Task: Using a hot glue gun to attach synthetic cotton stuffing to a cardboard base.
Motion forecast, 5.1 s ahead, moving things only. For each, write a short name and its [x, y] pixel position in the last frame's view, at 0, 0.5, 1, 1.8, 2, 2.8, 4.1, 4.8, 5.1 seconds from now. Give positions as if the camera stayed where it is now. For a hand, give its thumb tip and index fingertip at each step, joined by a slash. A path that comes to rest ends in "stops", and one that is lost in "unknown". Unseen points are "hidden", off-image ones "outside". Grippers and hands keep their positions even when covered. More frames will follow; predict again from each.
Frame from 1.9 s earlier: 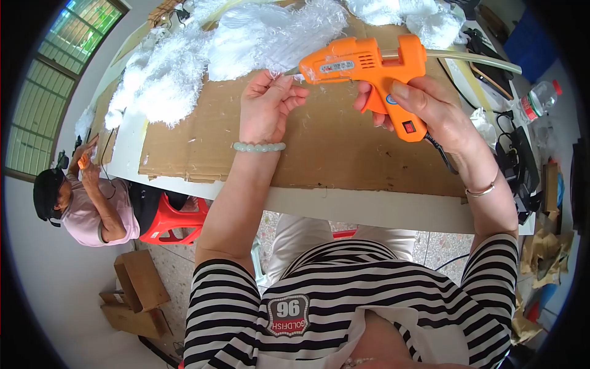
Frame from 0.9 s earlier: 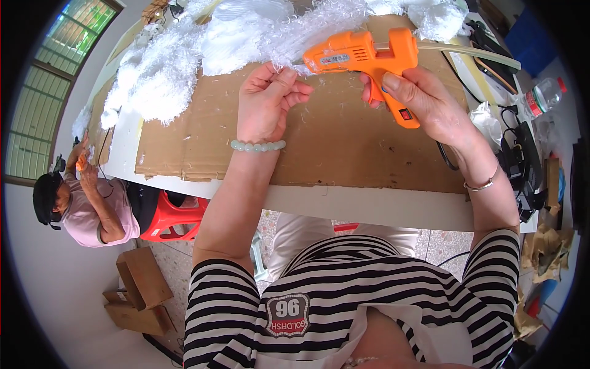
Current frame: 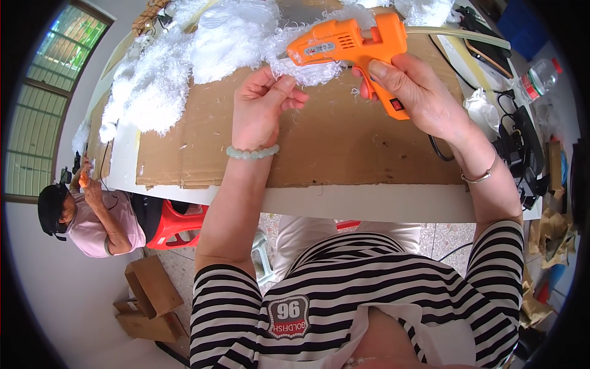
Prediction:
orange hot glue gun: [362, 51] [364, 46] [389, 30] [424, 30] [410, 30] [392, 39] [365, 66] [361, 73] [361, 72]
white fluffy fabric piece: [312, 65] [314, 65] [282, 47] [345, 76] [335, 84] [337, 95] [305, 71] [310, 64] [311, 61]
left hand: [288, 77]/[295, 73] [290, 79]/[296, 74] [266, 73]/[269, 70] [312, 94]/[319, 86] [309, 96]/[313, 91] [300, 86]/[305, 87] [270, 75]/[284, 72] stops
right hand: [371, 65]/[356, 76] [368, 70]/[359, 70] [381, 67]/[363, 56] [383, 43]/[387, 25] [373, 58]/[374, 37] [369, 65]/[367, 56] [359, 94]/[350, 84] [354, 100]/[355, 100] [355, 99]/[358, 101]

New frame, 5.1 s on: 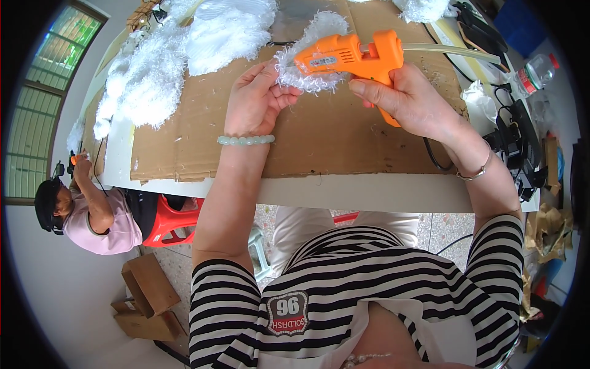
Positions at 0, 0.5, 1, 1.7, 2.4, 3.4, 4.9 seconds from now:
orange hot glue gun: [360, 61] [360, 61] [401, 19] [404, 27] [396, 31] [391, 34] [384, 41]
white fluffy fabric piece: [308, 52] [308, 53] [311, 56] [345, 86] [350, 97] [106, 44] hidden
left hand: [271, 64]/[284, 64] [272, 65]/[284, 63] [271, 66]/[283, 63] [299, 73]/[311, 74] [327, 92]/[326, 87] [88, 53]/[87, 53] [186, 34]/[192, 28]
right hand: [353, 87]/[356, 90] [355, 86]/[355, 86] [395, 43]/[373, 37] [372, 51]/[371, 33] [368, 59]/[364, 37] [382, 36]/[371, 42] [387, 40]/[359, 49]

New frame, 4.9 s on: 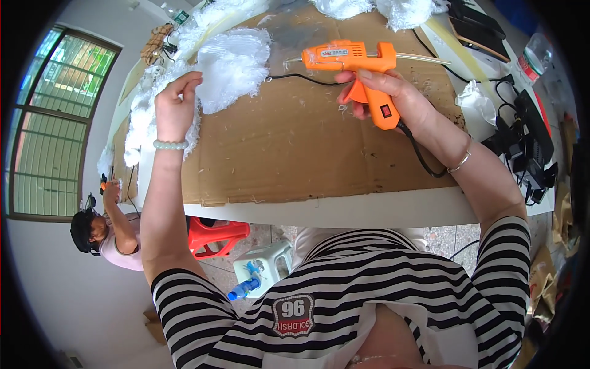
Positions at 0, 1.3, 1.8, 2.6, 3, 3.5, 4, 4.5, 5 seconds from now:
orange hot glue gun: [361, 65] [362, 59] [382, 60] [381, 66] [374, 48] [397, 33] [392, 67] [406, 67] [412, 65]
white fluffy fabric piece: [229, 66] [195, 44] [207, 118] [290, 144] [270, 148] [300, 145] stops
translucent plastic sheet: hidden hidden hidden hidden hidden hidden hidden [303, 38] [251, 79]
left hand: [191, 81]/[195, 74] [176, 41]/[176, 38] [185, 111]/[190, 107] [258, 138]/[250, 123] [328, 149]/[329, 137] [287, 70]/[284, 66] [294, 64]/[285, 53] [286, 41]/[278, 31] [217, 74]/[226, 65]
right hand: [362, 65]/[341, 76] [365, 61]/[347, 75] [371, 52]/[351, 59] [364, 49]/[353, 58] [372, 48]/[352, 56] [395, 34]/[377, 38] [384, 67]/[370, 67] [397, 65]/[383, 68] [403, 61]/[387, 64]

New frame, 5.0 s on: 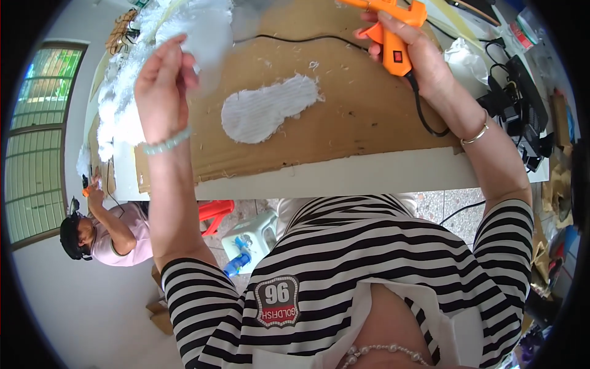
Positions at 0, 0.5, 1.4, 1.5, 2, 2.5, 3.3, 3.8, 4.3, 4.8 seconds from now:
orange hot glue gun: [391, 18] [393, 31] [360, 31] [341, 31] [302, 43] [302, 50] stops
translucent plastic sheet: [208, 48] [271, 107] [280, 103] [280, 103] [275, 108] [273, 110] [268, 109] [267, 109] [269, 108] [271, 106]
left hand: [171, 48]/[180, 37] [230, 94]/[237, 89] [239, 99]/[237, 91] [234, 100]/[234, 92] [232, 109]/[228, 94] [230, 108]/[228, 97] [256, 141]/[259, 133] [240, 140]/[238, 130] [246, 136]/[243, 128] [261, 134]/[256, 115]
right hand: [381, 14]/[363, 19] [381, 14]/[366, 15] [351, 26]/[332, 31] [327, 34]/[309, 41] [293, 52]/[282, 55] [290, 61]/[281, 64] [287, 62]/[279, 60] [288, 67]/[281, 68] stops

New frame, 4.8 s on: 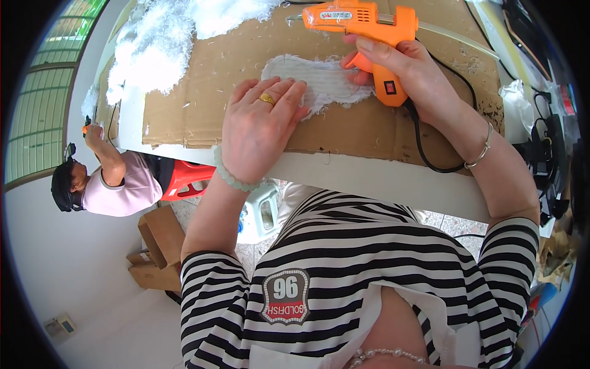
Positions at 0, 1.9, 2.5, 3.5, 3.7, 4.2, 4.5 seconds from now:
orange hot glue gun: [373, 32] [403, 29] [399, 35] [382, 31] [380, 32] [389, 26] [390, 15]
left hand: [300, 107]/[301, 85] [298, 112]/[299, 94] [299, 110]/[300, 92] [304, 113]/[303, 93] [303, 114]/[302, 94] [252, 89]/[251, 74] [265, 95]/[261, 87]
right hand: [360, 40]/[344, 41] [382, 13]/[368, 16] [376, 18]/[362, 19] [376, 46]/[349, 36] [372, 47]/[351, 40] [385, 31]/[358, 25] [379, 14]/[353, 7]

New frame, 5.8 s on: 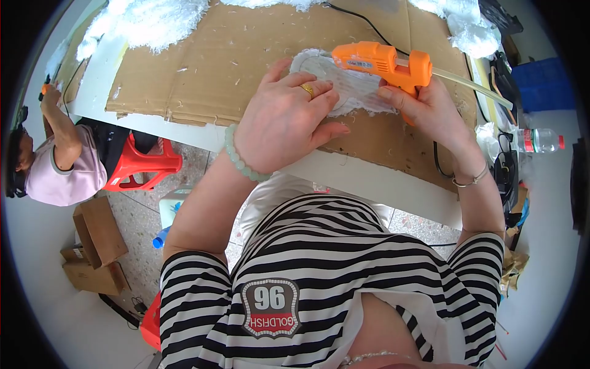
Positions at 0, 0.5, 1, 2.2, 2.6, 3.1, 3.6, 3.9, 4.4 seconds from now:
orange hot glue gun: [387, 66] [383, 68] [391, 72] [390, 72] [400, 79] [420, 87] [414, 90] [405, 85] [435, 94]
right hand: [383, 90]/[383, 83] [380, 91]/[384, 85] [391, 96]/[393, 83] [391, 99]/[395, 86] [401, 106]/[406, 91] [419, 110]/[419, 102] [415, 117]/[414, 107] [406, 112]/[409, 94] [438, 121]/[435, 105]

